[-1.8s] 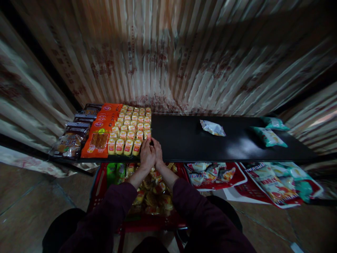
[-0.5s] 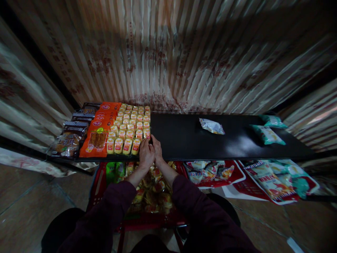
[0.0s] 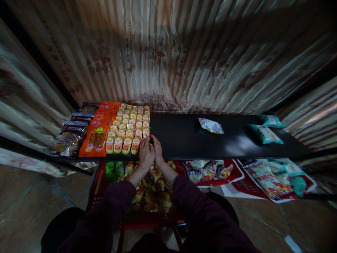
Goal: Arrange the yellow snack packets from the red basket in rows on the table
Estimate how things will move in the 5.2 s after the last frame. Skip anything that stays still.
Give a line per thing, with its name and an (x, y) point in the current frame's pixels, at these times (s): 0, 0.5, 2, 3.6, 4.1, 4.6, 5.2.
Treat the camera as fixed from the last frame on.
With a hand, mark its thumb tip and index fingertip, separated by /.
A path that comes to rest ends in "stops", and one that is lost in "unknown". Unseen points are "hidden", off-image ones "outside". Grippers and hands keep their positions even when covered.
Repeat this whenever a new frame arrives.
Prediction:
left hand: (150, 145)/(149, 139) (150, 146)/(150, 139) (148, 190)/(149, 184) (144, 190)/(148, 181) (143, 189)/(148, 181) (144, 185)/(146, 180) (142, 185)/(142, 179)
right hand: (151, 145)/(150, 136) (151, 146)/(150, 137) (148, 193)/(143, 180) (148, 178)/(148, 177) unknown

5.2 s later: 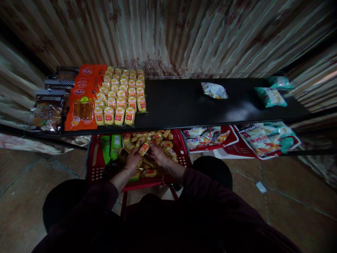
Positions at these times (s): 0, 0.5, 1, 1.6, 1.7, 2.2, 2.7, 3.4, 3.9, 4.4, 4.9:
left hand: (141, 154)/(140, 149) (137, 152)/(133, 145) (136, 150)/(134, 144) (139, 151)/(137, 145) (139, 152)/(136, 145) (139, 152)/(138, 143) (140, 153)/(139, 145) (145, 153)/(143, 146) (142, 152)/(141, 148) (142, 152)/(142, 148) (146, 154)/(146, 149)
right hand: (150, 145)/(149, 145) (148, 150)/(148, 146) (145, 150)/(145, 149) (145, 150)/(145, 147) (145, 150)/(146, 147) (144, 149)/(145, 147) (145, 149)/(146, 146) stops

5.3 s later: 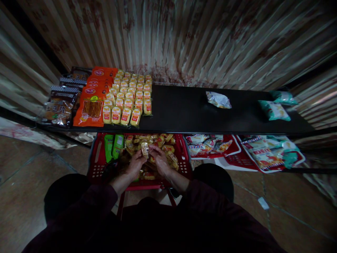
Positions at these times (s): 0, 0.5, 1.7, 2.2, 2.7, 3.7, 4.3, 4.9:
yellow snack packet: (145, 150) (145, 149) (146, 150) (149, 150) (151, 150) (152, 144) stops
right hand: (149, 151)/(150, 147) (150, 151)/(150, 147) (150, 151)/(150, 147) (152, 155)/(152, 148) (152, 156)/(154, 147) (158, 154)/(155, 147) (157, 153)/(155, 144) (157, 152)/(154, 144)

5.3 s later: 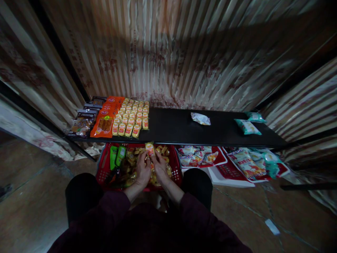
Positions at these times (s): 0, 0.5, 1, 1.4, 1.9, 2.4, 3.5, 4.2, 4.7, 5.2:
yellow snack packet: (150, 150) (150, 148) (150, 140) (149, 135) (147, 129) stops
left hand: (148, 159)/(149, 152) (147, 159)/(149, 150) (148, 152)/(149, 143) (148, 145)/(148, 137) (147, 137)/(146, 130) (147, 134)/(146, 128) stops
right hand: (152, 154)/(152, 150) (152, 152)/(152, 148) (153, 145)/(154, 141) (152, 140)/(153, 136) (149, 134)/(150, 131) (149, 134)/(150, 129) stops

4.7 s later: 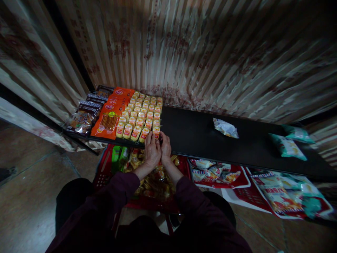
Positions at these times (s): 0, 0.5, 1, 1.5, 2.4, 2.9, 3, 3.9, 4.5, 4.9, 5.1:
left hand: (157, 141)/(156, 133) (157, 142)/(157, 134) (157, 141)/(157, 133) (158, 142)/(159, 134) (155, 143)/(158, 137) (153, 155)/(158, 149) (151, 165)/(157, 159) (148, 183)/(149, 178) (148, 181)/(147, 177) (146, 178)/(145, 172) (145, 175)/(144, 170)
right hand: (160, 141)/(160, 132) (160, 142)/(159, 133) (160, 142)/(158, 133) (160, 141)/(160, 132) (160, 143)/(160, 136) (159, 154)/(158, 146) (157, 163)/(154, 155) (153, 188)/(150, 179) (152, 177)/(153, 175) stops

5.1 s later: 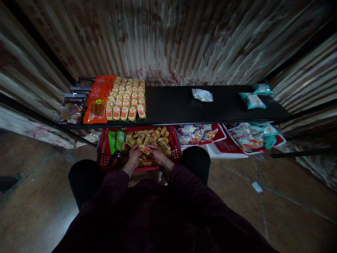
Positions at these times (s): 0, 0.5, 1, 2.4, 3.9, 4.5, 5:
yellow snack packet: (145, 150) (145, 149) (145, 147) (145, 146) (145, 147) (144, 143) (143, 136)
right hand: (146, 148)/(146, 147) (146, 150)/(146, 146) (147, 150)/(147, 145) (148, 147)/(147, 144) (149, 146)/(146, 143) (148, 146)/(144, 141) (147, 141)/(144, 136)

